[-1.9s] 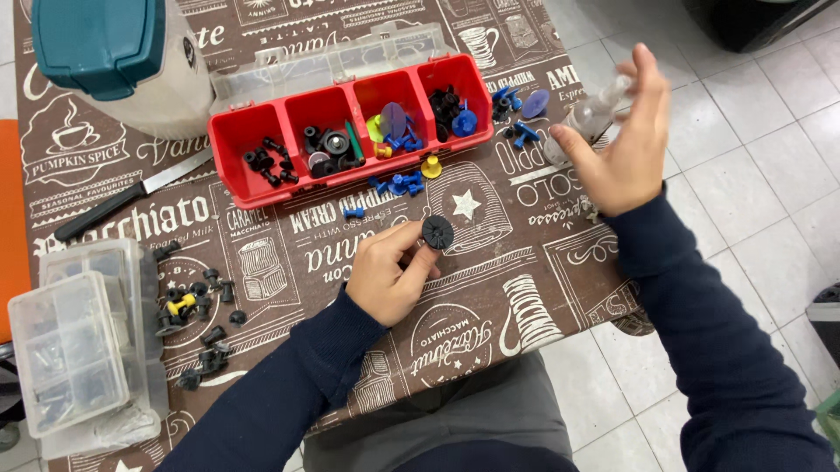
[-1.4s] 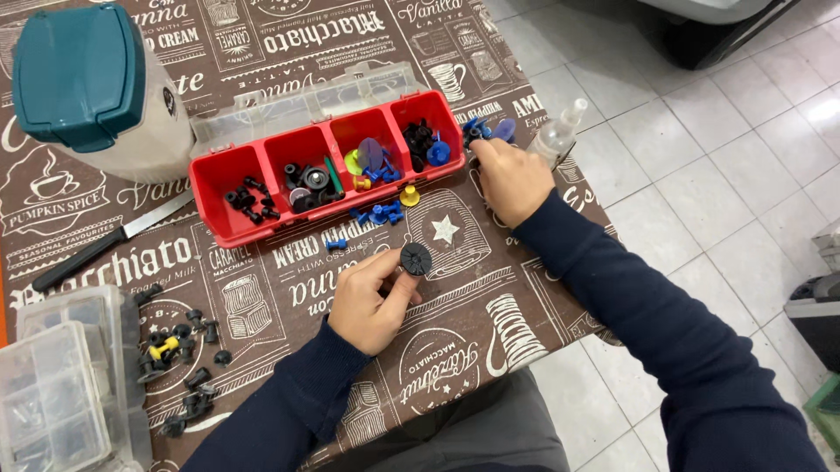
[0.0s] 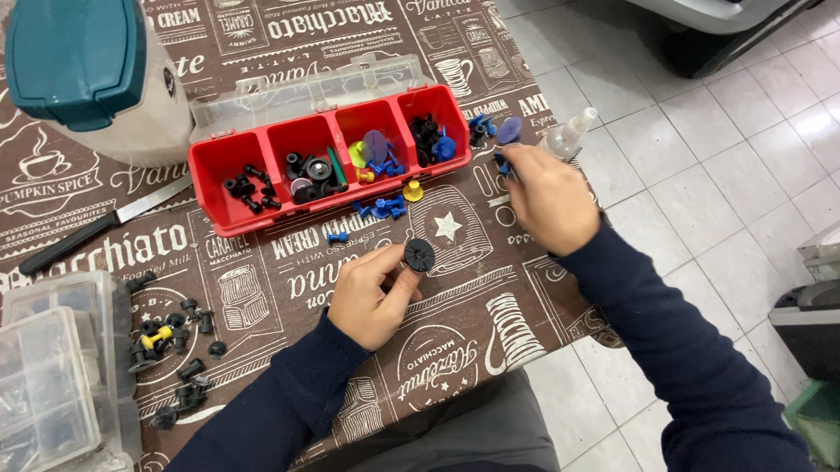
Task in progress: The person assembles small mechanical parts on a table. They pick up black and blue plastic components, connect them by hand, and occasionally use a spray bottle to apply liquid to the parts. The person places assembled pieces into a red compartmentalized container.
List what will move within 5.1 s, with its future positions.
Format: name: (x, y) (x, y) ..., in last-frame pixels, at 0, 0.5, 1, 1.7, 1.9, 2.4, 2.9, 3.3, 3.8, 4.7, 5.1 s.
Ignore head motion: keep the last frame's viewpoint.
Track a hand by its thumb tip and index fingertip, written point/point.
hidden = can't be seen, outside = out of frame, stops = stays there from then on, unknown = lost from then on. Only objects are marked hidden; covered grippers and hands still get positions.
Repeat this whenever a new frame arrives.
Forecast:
blue plastic tab with stem: (503, 164) (494, 180) stops
right hand: (512, 182)/(502, 153) (493, 188)/(487, 166) (428, 274)/(416, 273) (429, 272)/(419, 271) (431, 266)/(424, 266) (426, 264)/(428, 268) (424, 264)/(423, 264) (431, 262)/(433, 265) (425, 264)/(427, 267) stops

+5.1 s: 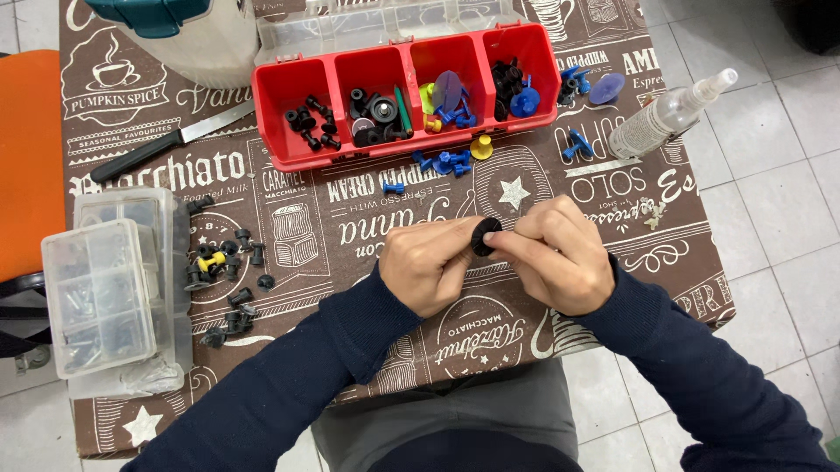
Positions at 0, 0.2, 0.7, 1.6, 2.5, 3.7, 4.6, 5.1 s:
right hand: (493, 238)/(493, 237) (492, 238)/(493, 239) (491, 246)/(494, 243) (495, 249)/(497, 238) (496, 257)/(499, 252) (491, 244)/(491, 225) stops

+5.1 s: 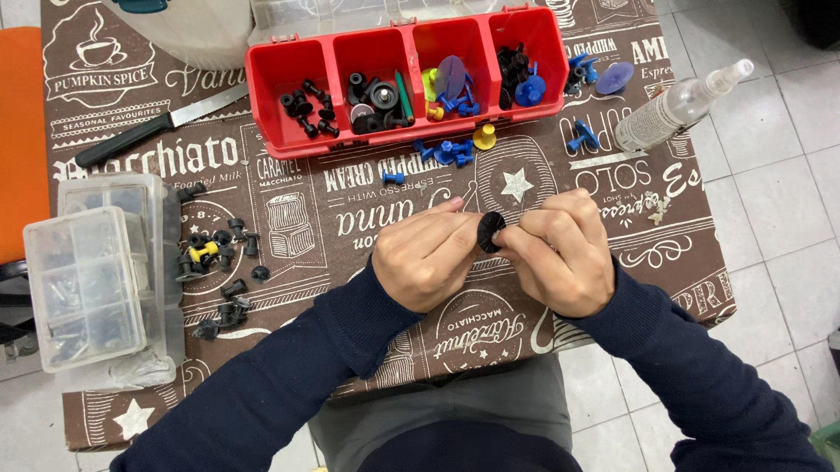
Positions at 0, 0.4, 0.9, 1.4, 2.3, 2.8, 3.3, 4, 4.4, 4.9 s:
left hand: (486, 230)/(494, 222) (483, 228)/(494, 220) (484, 228)/(493, 223) (485, 230)/(494, 221) (482, 235)/(494, 227) (483, 234)/(494, 228) (480, 235)/(495, 229) (486, 236)/(497, 232) (491, 239)/(498, 235) (471, 219)/(481, 216)
right hand: (500, 242)/(504, 234) (499, 242)/(503, 234) (502, 241)/(505, 233) (501, 243)/(503, 234) (509, 247)/(502, 244) (500, 249)/(500, 240) (498, 246)/(502, 238) (511, 239)/(518, 244) (511, 245)/(516, 248) (553, 231)/(571, 260)

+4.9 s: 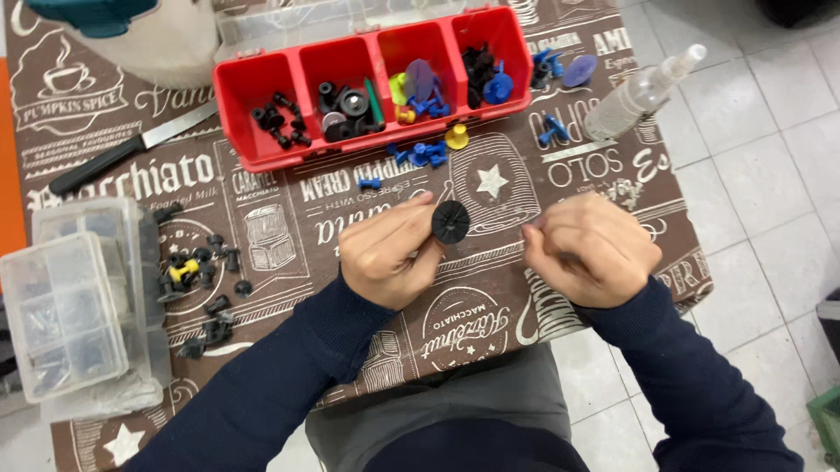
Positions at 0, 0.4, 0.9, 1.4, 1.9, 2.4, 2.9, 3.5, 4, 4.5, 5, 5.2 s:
black round plastic tab: (450, 222) (478, 248) (479, 268) (491, 284) (486, 270) (491, 270) (479, 253) (474, 235) (454, 222) (457, 230) (438, 214) (447, 228)
left hand: (444, 219)/(453, 215) (471, 245)/(479, 244) (484, 268)/(496, 262) (482, 273)/(503, 268) (480, 267)/(493, 261) (476, 262)/(494, 256) (482, 251)/(499, 242) (473, 238)/(490, 231) (488, 257)/(478, 207) (479, 249)/(485, 220) (473, 238)/(465, 201) (485, 254)/(473, 215)
right hand: (524, 224)/(543, 251) (590, 241)/(583, 242) (469, 320)/(473, 258) (486, 279)/(492, 261) (538, 242)/(533, 248) (501, 260)/(508, 302) (506, 259)/(497, 264) (540, 223)/(530, 214) (507, 263)/(482, 249) (504, 275)/(477, 266) (506, 269)/(500, 269) (521, 266)/(512, 269)

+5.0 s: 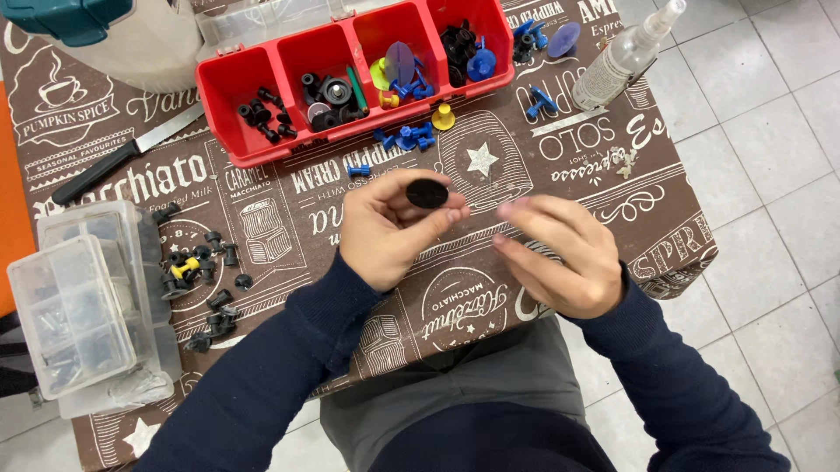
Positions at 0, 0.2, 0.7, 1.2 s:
black round plastic tab: (427, 194) (437, 207) (447, 201) (447, 198)
left hand: (463, 215)/(453, 179) (476, 230)/(462, 192) (457, 205)/(472, 189) (451, 205)/(467, 179)
right hand: (498, 243)/(492, 244) (512, 239)/(503, 242) (514, 228)/(514, 233) (480, 207)/(473, 192)

